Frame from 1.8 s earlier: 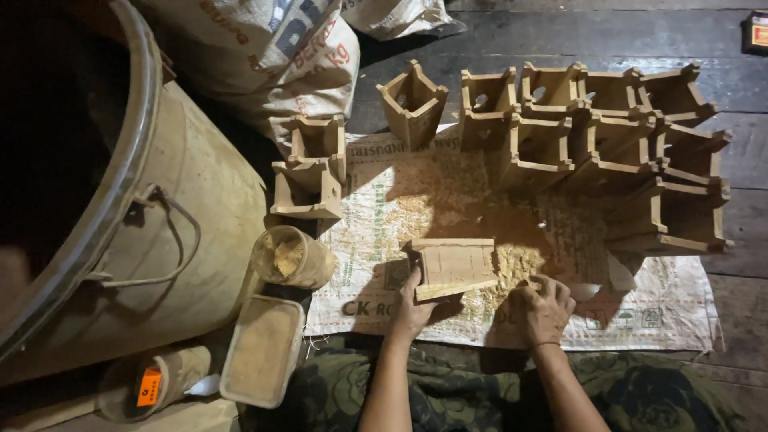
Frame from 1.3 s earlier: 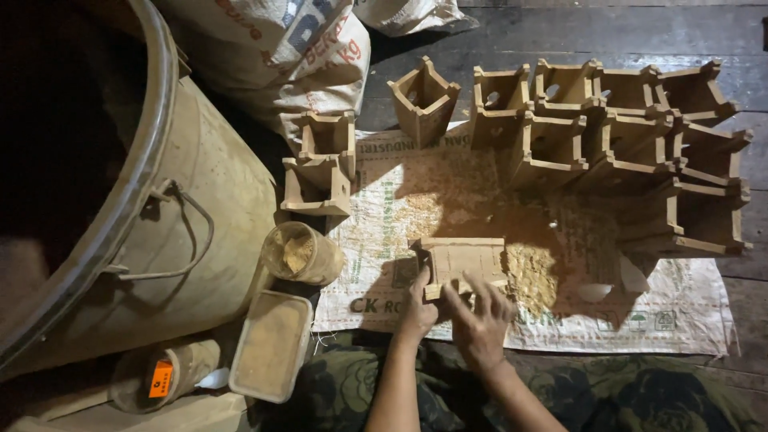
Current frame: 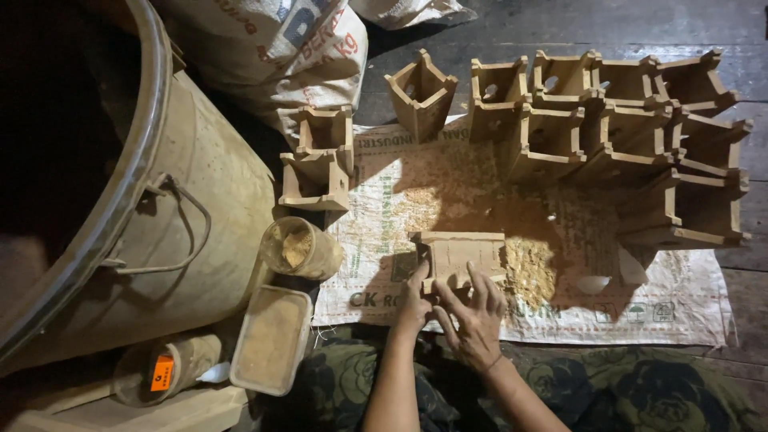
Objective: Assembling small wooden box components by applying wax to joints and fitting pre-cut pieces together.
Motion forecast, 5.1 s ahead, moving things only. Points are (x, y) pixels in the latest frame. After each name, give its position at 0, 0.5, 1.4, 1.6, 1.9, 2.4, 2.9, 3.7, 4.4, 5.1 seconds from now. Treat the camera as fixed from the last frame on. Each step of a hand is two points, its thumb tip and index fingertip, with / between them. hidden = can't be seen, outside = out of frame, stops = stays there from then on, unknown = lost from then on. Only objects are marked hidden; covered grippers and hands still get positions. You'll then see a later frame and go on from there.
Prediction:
small tapered wooden box: (463, 259) (460, 260) (464, 257) (462, 257) (463, 259) (469, 260) (469, 260) (477, 268) stops
left hand: (444, 286)/(441, 256) (450, 292)/(433, 256) (451, 285)/(443, 259) (439, 277)/(445, 263) (431, 266)/(448, 264) (443, 282)/(447, 269) (439, 274)/(452, 267) (445, 291)/(442, 267) (449, 291)/(447, 263) (442, 291)/(443, 261)
right hand: (433, 310)/(436, 283) (530, 297)/(534, 287) (447, 282)/(448, 286) (433, 300)/(433, 281) (421, 313)/(427, 288) (434, 305)/(438, 287) (428, 307)/(431, 284) (530, 302)/(535, 298) (503, 293)/(513, 271) (506, 278)/(518, 263)

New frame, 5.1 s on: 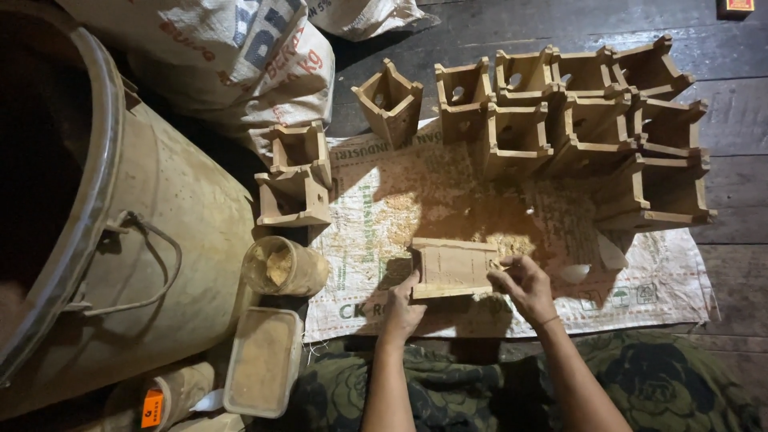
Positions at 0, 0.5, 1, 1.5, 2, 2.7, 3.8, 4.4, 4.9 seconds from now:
right hand: (488, 278)/(498, 261) (514, 284)/(514, 274) (495, 283)/(498, 283) (485, 280)/(492, 273) (483, 277)/(491, 267) (487, 270)/(496, 263) (475, 273)/(492, 264) (528, 307)/(538, 280) (567, 326)/(571, 321)

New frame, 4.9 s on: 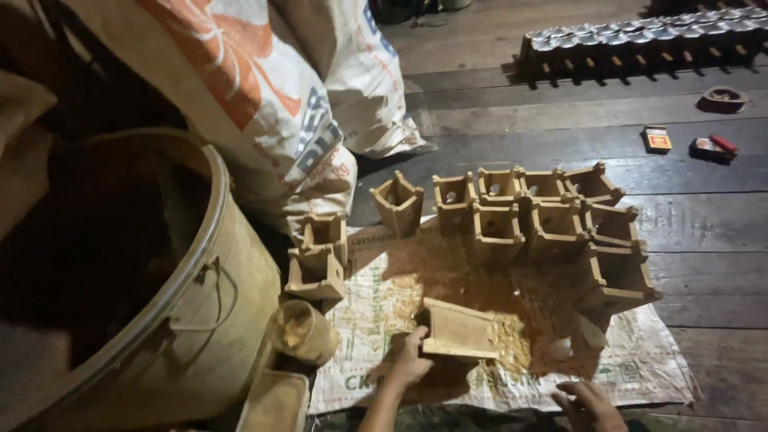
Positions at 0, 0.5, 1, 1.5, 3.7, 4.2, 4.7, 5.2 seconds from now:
small tapered wooden box: (460, 330) (452, 325) (450, 336) (451, 336) (445, 327) (443, 317) (448, 331) (442, 316)
left hand: (433, 359)/(432, 330) (440, 351)/(429, 328) (422, 339)/(412, 328) (424, 335)/(421, 330) (403, 326)/(413, 324) (400, 318)/(419, 305) (410, 339)/(413, 324) (397, 319)/(425, 303)
right hand: (555, 395)/(559, 390) (538, 393)/(543, 392) (521, 358)/(521, 351) (496, 348)/(491, 341) (463, 338)/(470, 338) (427, 357)/(415, 334) (436, 352)/(423, 337) (433, 361)/(417, 339)

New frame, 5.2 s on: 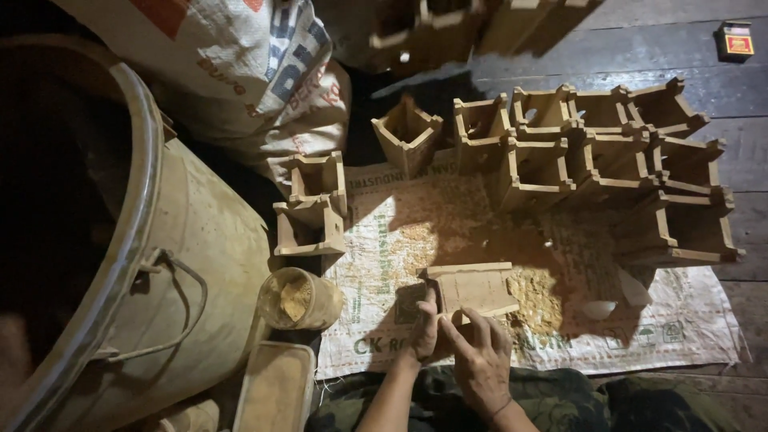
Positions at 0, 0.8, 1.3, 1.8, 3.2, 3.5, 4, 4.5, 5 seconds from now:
left hand: (419, 300)/(448, 272) (423, 306)/(442, 276) (424, 308)/(446, 273) (431, 303)/(444, 296) (418, 308)/(425, 291) (415, 305)/(428, 290) (419, 310)/(423, 292) (419, 296)/(434, 278) (418, 300)/(436, 283)
right hand: (461, 342)/(443, 319) (457, 344)/(442, 321) (456, 345)/(442, 320) (460, 346)/(447, 320) (518, 319)/(517, 318) (513, 310)/(515, 300) (505, 320)/(512, 294) (536, 335)/(539, 325) (446, 331)/(448, 319)

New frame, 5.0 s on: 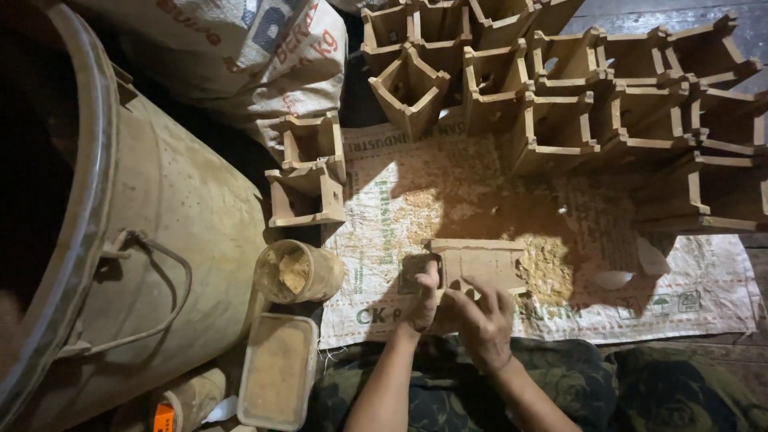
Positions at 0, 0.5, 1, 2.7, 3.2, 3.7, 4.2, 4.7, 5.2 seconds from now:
right hand: (451, 302)/(454, 291) (444, 319)/(444, 297) (493, 290)/(497, 278) (537, 280)/(541, 280) (529, 279)/(534, 280) (512, 281)/(515, 282) (506, 281)/(510, 285) (469, 294)/(471, 295) (453, 307)/(436, 291)

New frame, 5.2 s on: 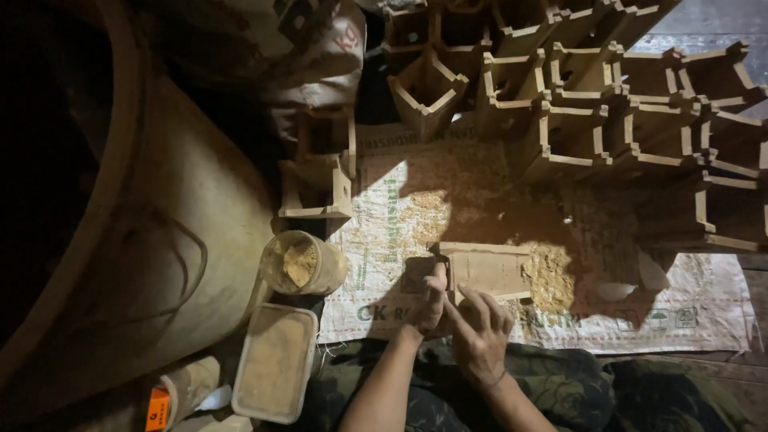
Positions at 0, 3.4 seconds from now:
left hand: (434, 276)/(464, 258) (421, 282)/(421, 269)
right hand: (461, 313)/(445, 296) (519, 282)/(530, 280)

